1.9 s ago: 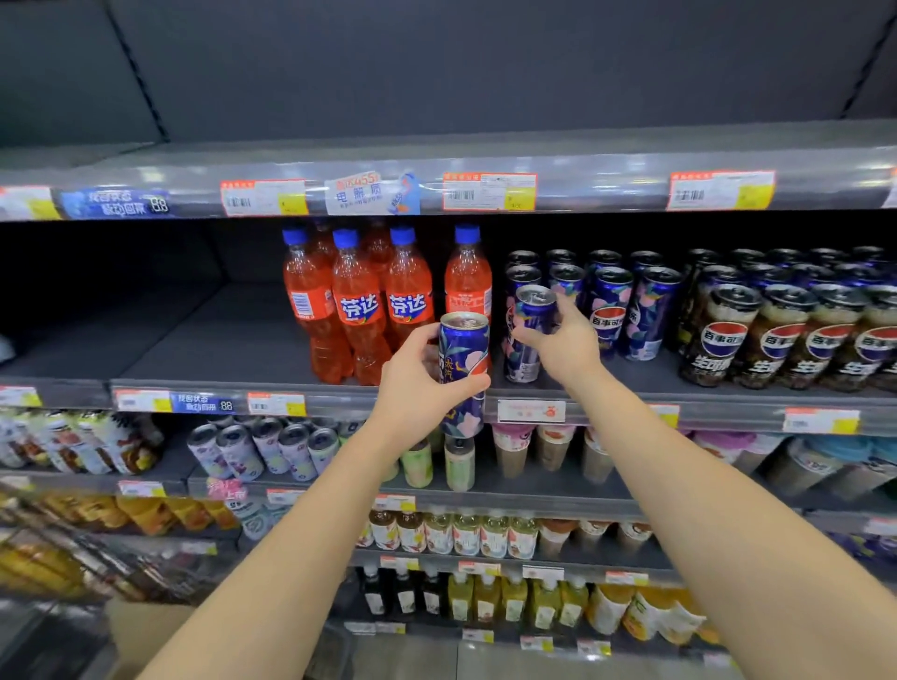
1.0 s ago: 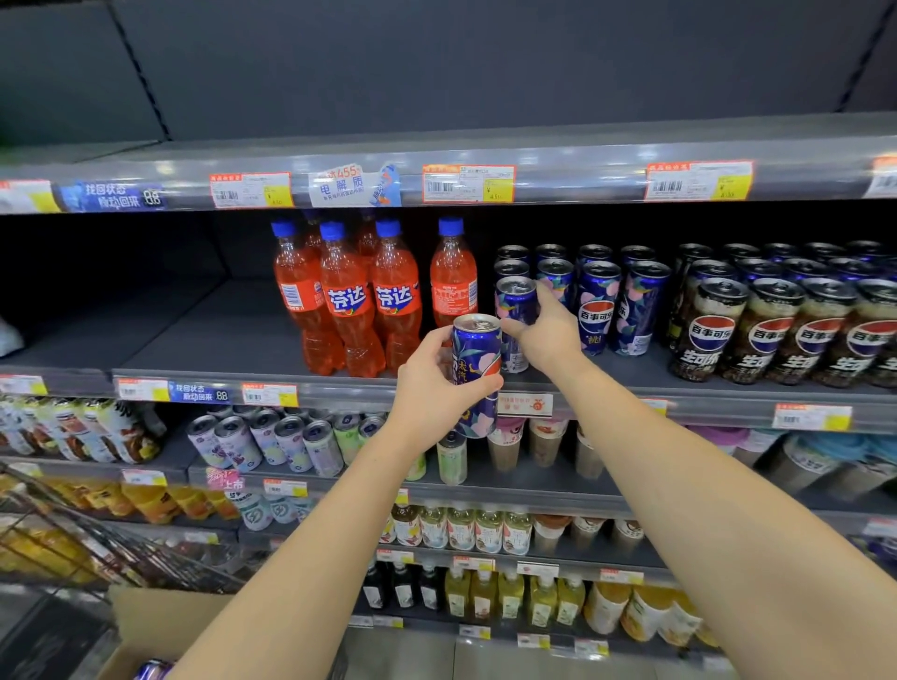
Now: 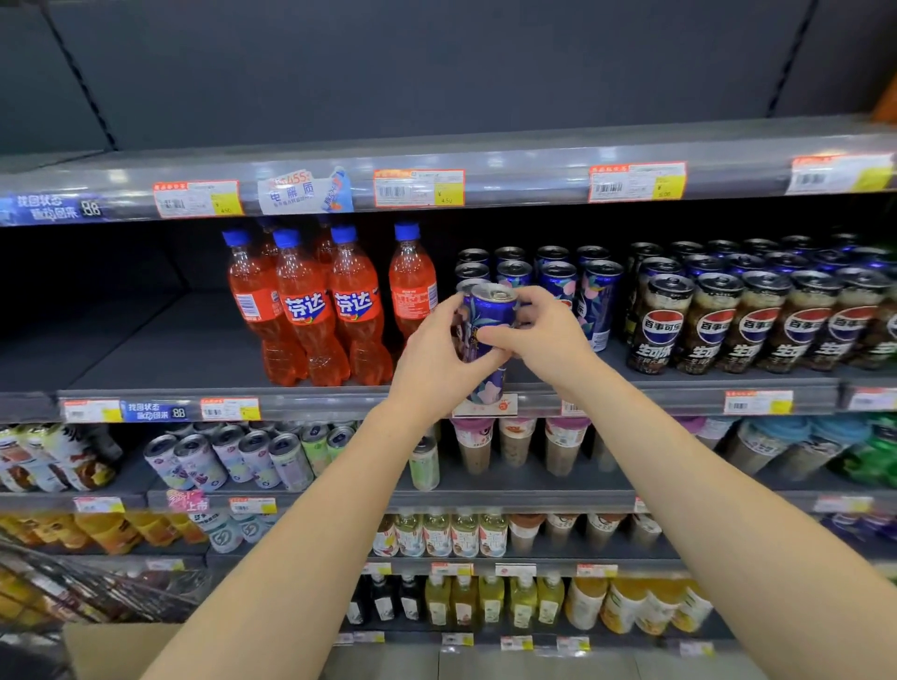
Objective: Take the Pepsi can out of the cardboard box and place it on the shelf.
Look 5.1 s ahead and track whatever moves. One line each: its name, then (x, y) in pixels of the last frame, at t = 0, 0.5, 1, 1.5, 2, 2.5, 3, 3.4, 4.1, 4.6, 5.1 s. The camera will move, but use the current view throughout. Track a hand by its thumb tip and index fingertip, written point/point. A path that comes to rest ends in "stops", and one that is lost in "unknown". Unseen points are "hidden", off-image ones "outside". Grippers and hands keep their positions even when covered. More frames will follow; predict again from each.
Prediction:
blue Pepsi can: (489, 341) (513, 328) stops
left hand: (510, 346)/(475, 294) (469, 343)/(443, 303) (467, 344)/(452, 314) (466, 360)/(453, 327) (453, 412)/(443, 373) (289, 605)/(283, 550) outside outside outside outside outside
right hand: (483, 332)/(498, 297) (500, 324)/(527, 292) (504, 331)/(529, 291) (512, 344)/(541, 315) (509, 402)/(517, 371) (359, 605)/(364, 550) outside outside outside outside outside

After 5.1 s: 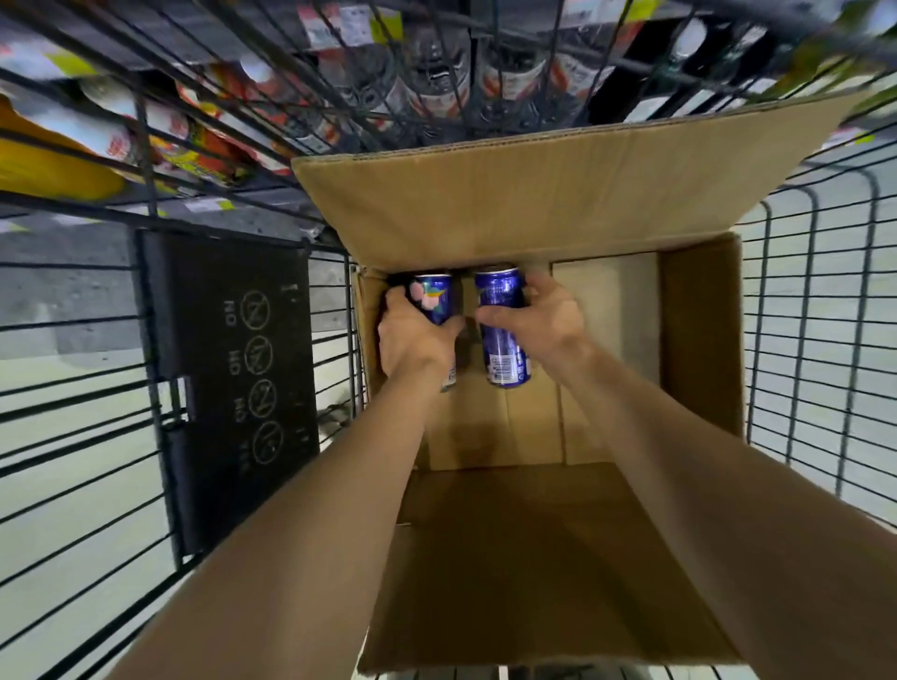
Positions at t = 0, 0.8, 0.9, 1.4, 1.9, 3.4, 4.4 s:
blue Pepsi can: (433, 322) (576, 288) hidden hidden hidden hidden hidden
blue Pepsi can: (502, 325) outside hidden hidden hidden hidden hidden
left hand: (465, 317)/(415, 298) (834, 430)/(542, 3) unknown

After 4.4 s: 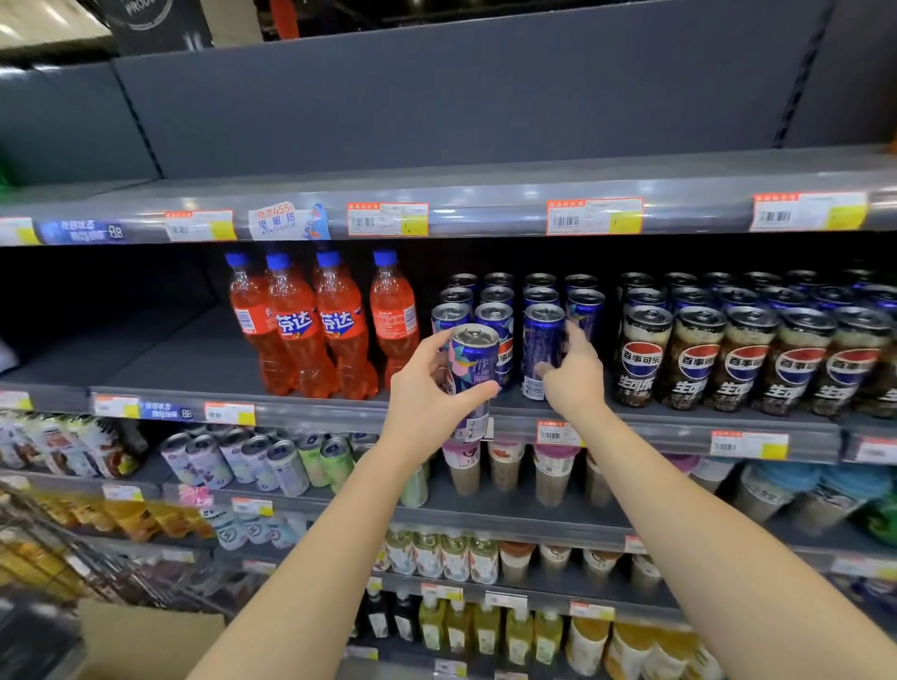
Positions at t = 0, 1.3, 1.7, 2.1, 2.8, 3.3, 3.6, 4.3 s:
blue Pepsi can: (472, 381) (572, 358) (574, 355) (572, 353) (561, 352) stops
blue Pepsi can: (541, 351) (530, 358) (530, 358) (530, 358) (530, 358) (530, 358) (530, 358) (521, 353)
left hand: (493, 389)/(461, 334) (469, 364)/(443, 336) (463, 371)/(425, 339) (465, 369)/(437, 340) (454, 374)/(430, 355) (454, 363)/(437, 342) (446, 353)/(433, 332) (446, 344)/(437, 328)
right hand: (539, 366)/(564, 321) (567, 348)/(593, 329) (568, 355)/(597, 332) (574, 355)/(597, 334) (586, 354)/(609, 348) (489, 328)/(479, 310) (482, 326)/(491, 308) (508, 326)/(526, 286)

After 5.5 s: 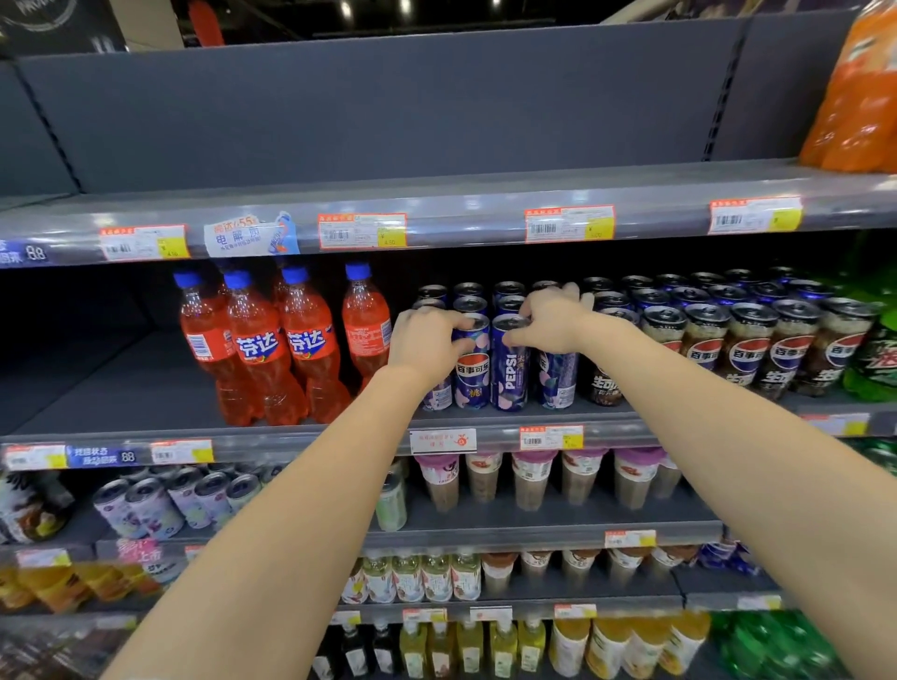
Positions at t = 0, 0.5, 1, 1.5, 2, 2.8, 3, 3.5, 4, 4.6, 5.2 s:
blue Pepsi can: (558, 367) (558, 367) (558, 367) (558, 367) (558, 367) (558, 367) (558, 367) (576, 361) stops
left hand: (473, 336)/(469, 317) (472, 335)/(465, 317) (471, 336)/(466, 317) (474, 336)/(467, 318) (475, 338)/(467, 318) (477, 341)/(468, 322) (476, 341)/(468, 320) (507, 333)/(492, 292) (502, 338)/(490, 292) (510, 346)/(495, 305) (507, 347)/(491, 307)
right hand: (502, 337)/(528, 325) (497, 338)/(532, 332) (494, 335)/(532, 322) (497, 342)/(529, 329) (498, 342)/(530, 332) (499, 340)/(541, 320) (510, 335)/(538, 305) (546, 328)/(580, 325) (548, 336)/(577, 332) (558, 345)/(584, 327) (573, 343)/(546, 313)

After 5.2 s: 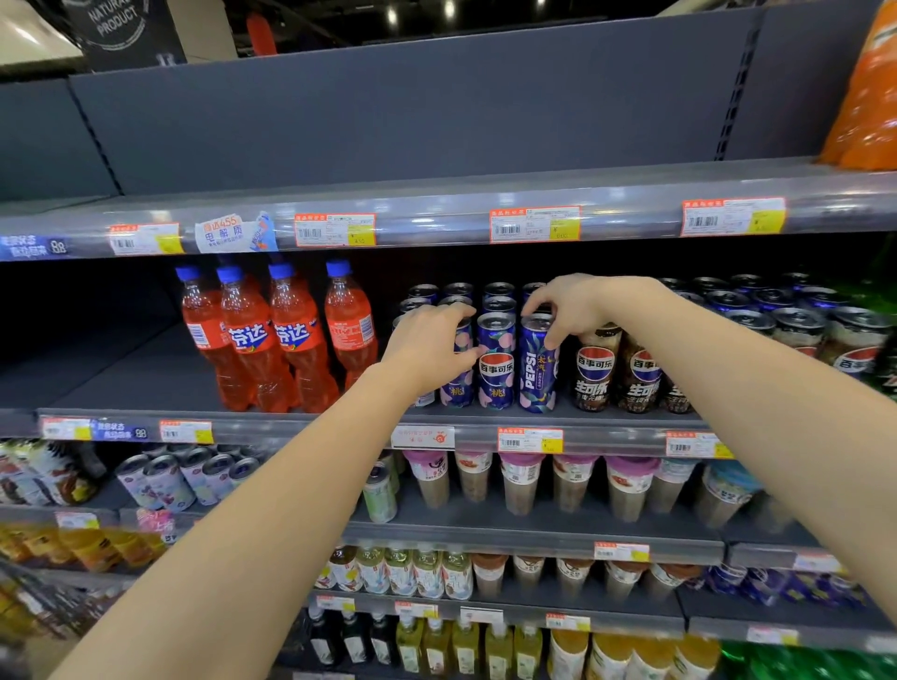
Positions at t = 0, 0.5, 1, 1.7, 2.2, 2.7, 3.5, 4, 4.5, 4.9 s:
blue Pepsi can: (423, 397) (423, 397) (423, 397) (416, 363) (416, 360) (417, 361) (406, 359) (410, 361) stops
blue Pepsi can: (538, 363) (543, 363) (545, 364) (539, 363) (538, 363) (539, 363) (494, 371) stops
left hand: (480, 347)/(469, 306) (480, 349)/(472, 307) (478, 349)/(471, 308) (421, 348)/(420, 307) (407, 334)/(409, 322) (407, 333)/(406, 328) (400, 323)/(400, 282) (357, 355)/(362, 317) (370, 359)/(375, 326) (373, 356)/(376, 329)
right hand: (549, 345)/(527, 314) (563, 345)/(529, 311) (544, 348)/(548, 314) (537, 347)/(547, 311) (541, 352)/(538, 310) (540, 356)/(532, 309) (426, 334)/(431, 296) (386, 342)/(413, 307) (389, 342)/(426, 312) (395, 339)/(431, 317)

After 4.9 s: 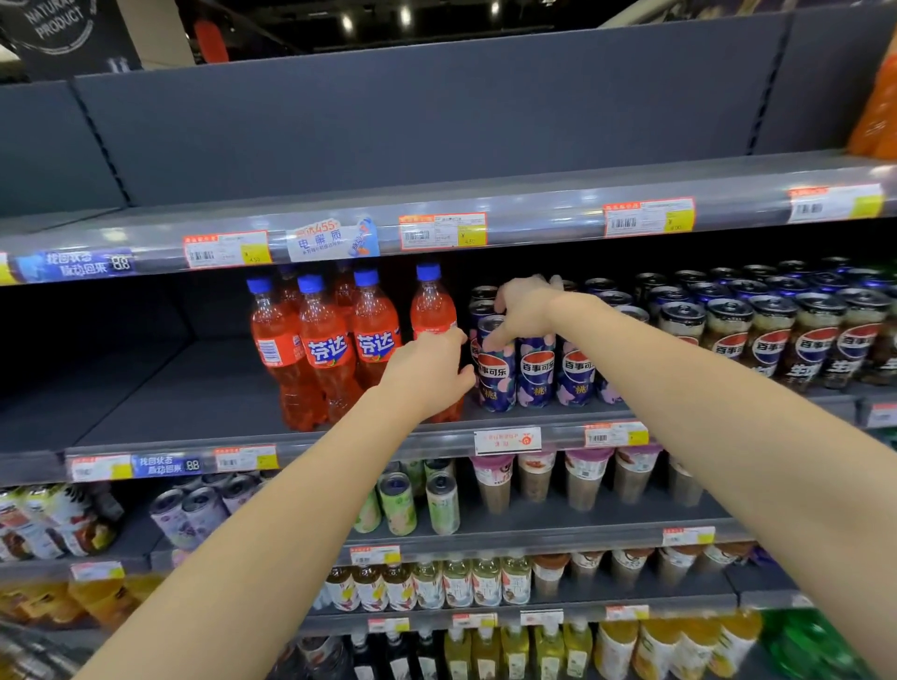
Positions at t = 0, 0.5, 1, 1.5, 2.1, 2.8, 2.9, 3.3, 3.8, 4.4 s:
left hand: (469, 361)/(462, 333) (480, 367)/(466, 352) (499, 370)/(475, 372) (494, 359)/(466, 341) (476, 366)/(455, 345) (474, 356)/(451, 332) (473, 357)/(451, 331) (472, 361)/(453, 333) (485, 365)/(469, 337) (496, 367)/(476, 351)
right hand: (482, 343)/(508, 318) (494, 348)/(488, 309) (494, 347)/(491, 307) (484, 313)/(493, 294) (468, 315)/(484, 292) (477, 320)/(495, 304) (477, 318)/(494, 304) (482, 317)/(496, 303) (479, 314)/(484, 288) (524, 315)/(514, 293)

